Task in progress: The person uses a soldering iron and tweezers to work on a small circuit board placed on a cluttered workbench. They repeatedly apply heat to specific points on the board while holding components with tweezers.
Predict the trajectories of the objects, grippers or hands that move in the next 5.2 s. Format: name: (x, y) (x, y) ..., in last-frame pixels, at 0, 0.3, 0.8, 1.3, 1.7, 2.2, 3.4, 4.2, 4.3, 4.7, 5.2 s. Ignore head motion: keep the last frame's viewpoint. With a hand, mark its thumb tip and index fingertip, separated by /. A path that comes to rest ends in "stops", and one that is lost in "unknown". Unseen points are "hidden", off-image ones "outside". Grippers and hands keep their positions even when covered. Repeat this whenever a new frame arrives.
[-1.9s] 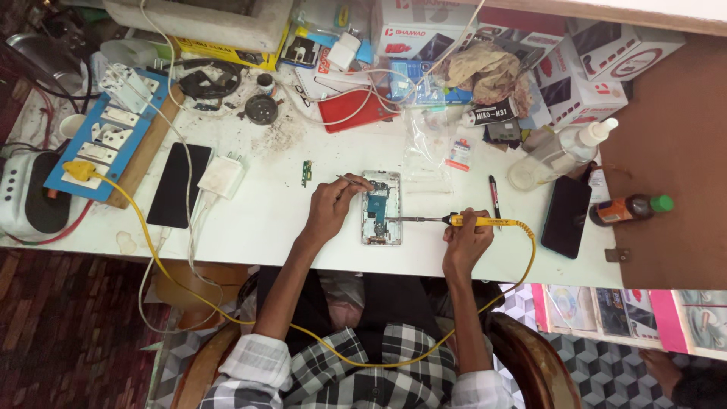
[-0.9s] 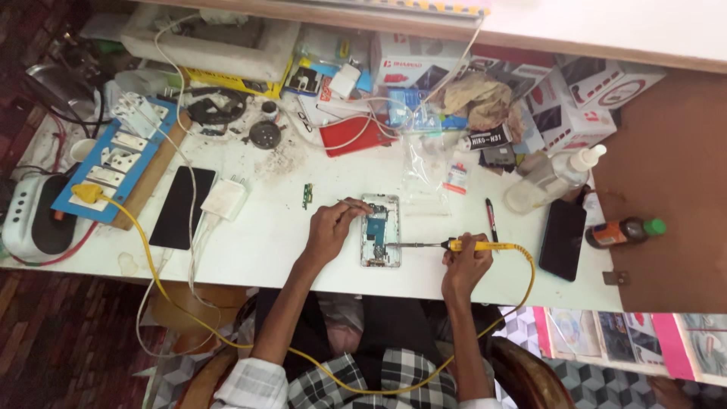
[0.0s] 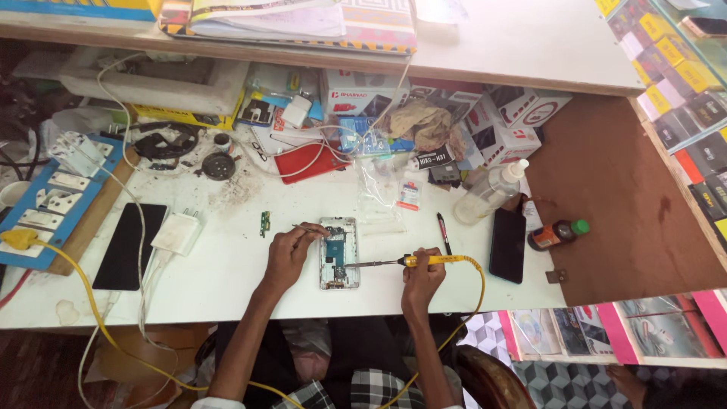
yellow soldering iron: (410, 261) (416, 256) (414, 252) (418, 252) (419, 249) (416, 254) (409, 258) stops

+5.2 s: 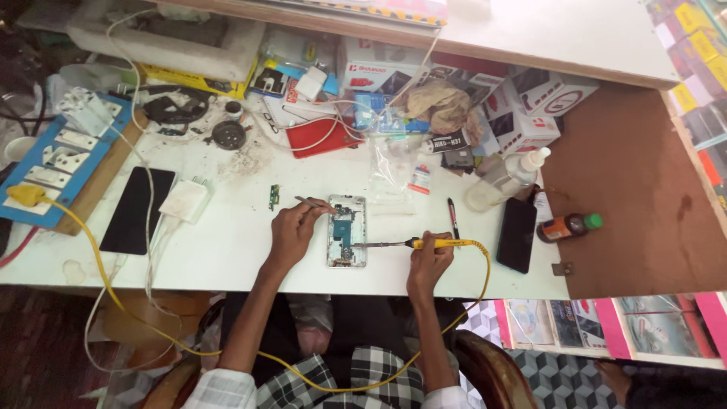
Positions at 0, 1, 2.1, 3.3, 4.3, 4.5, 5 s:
metal tweezers: (315, 204) (309, 203) (333, 205) (312, 187) (299, 193) stops
left hand: (320, 209)/(329, 209) (316, 201)/(324, 208) (356, 226)/(320, 202) (311, 189)/(318, 184) (295, 191)/(301, 186) stops

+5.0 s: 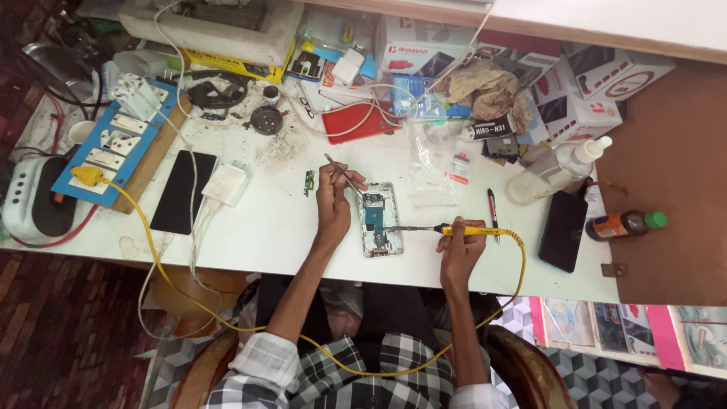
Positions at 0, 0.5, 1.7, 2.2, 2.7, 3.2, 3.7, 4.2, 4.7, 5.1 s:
metal tweezers: (344, 175) (347, 176) (361, 184) (361, 189) (360, 188) (356, 187) (359, 192) (352, 183) (345, 180) (344, 178)
left hand: (340, 174)/(348, 170) (350, 178)/(355, 172) (364, 187)/(372, 185) (362, 191)/(368, 195) (360, 192)/(369, 193) (361, 192)/(368, 192) (364, 196)/(372, 191) (360, 191)/(368, 188) (355, 188)/(362, 183) (353, 186)/(361, 181)

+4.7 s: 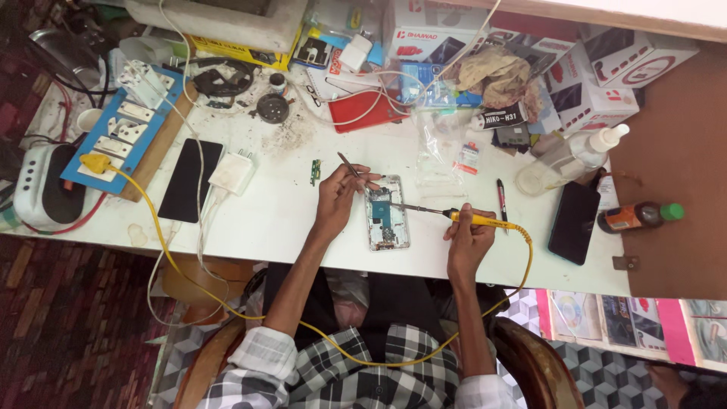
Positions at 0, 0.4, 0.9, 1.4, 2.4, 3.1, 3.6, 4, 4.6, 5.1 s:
metal tweezers: (351, 168) (350, 166) (349, 165) (347, 164) (356, 169) (365, 181) (358, 176) (359, 174) (351, 166) (351, 169)
left hand: (361, 176)/(369, 171) (360, 174)/(368, 169) (358, 175)/(366, 169) (356, 174)/(364, 167) (365, 179)/(370, 175) (370, 187)/(378, 186) (368, 185)/(371, 183) (366, 183)/(372, 179) (362, 178)/(367, 173) (362, 181)/(367, 176)

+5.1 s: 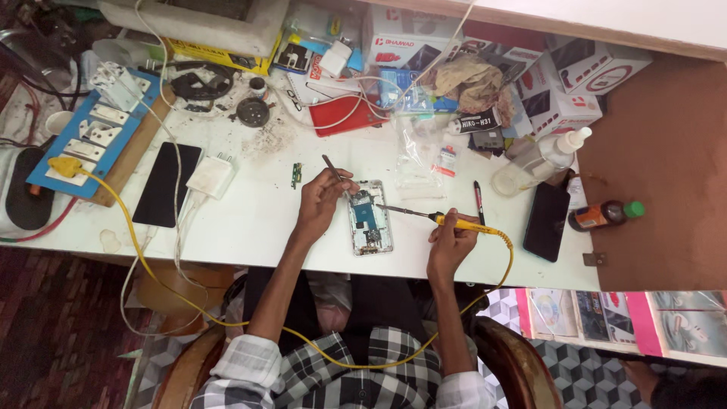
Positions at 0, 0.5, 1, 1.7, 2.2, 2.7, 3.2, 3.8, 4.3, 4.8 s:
metal tweezers: (335, 173) (335, 172) (337, 174) (341, 179) (346, 186) (344, 187) (344, 186) (346, 188) (345, 184) (333, 175)
left hand: (346, 184)/(350, 179) (349, 185)/(354, 177) (349, 187)/(354, 179) (350, 191)/(357, 183) (354, 194)/(360, 186) (354, 195)/(360, 187) (352, 195)/(359, 188) (354, 197)/(361, 194) (352, 194)/(359, 191) (349, 189)/(354, 179)

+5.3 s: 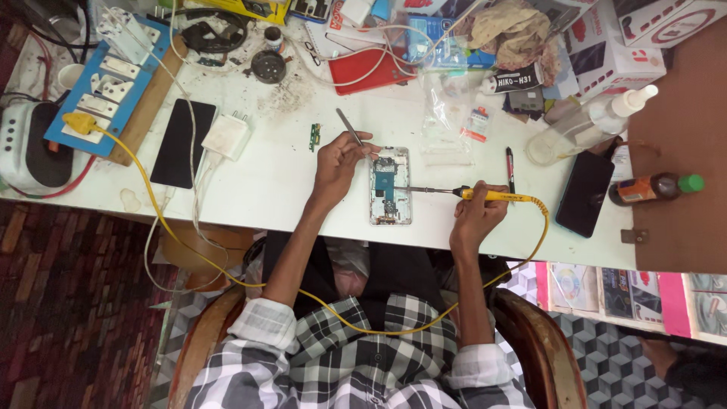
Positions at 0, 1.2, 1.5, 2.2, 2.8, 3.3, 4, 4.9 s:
metal tweezers: (350, 130) (364, 143) (358, 138) (363, 136) (368, 136) (366, 135) (378, 143) (384, 150)
left hand: (365, 148)/(370, 138) (373, 154)/(380, 148) (366, 146)/(382, 145) (370, 145)/(383, 143) (374, 146)/(386, 147) (372, 146)/(384, 147) (382, 151)/(393, 155) (381, 158)/(394, 157)

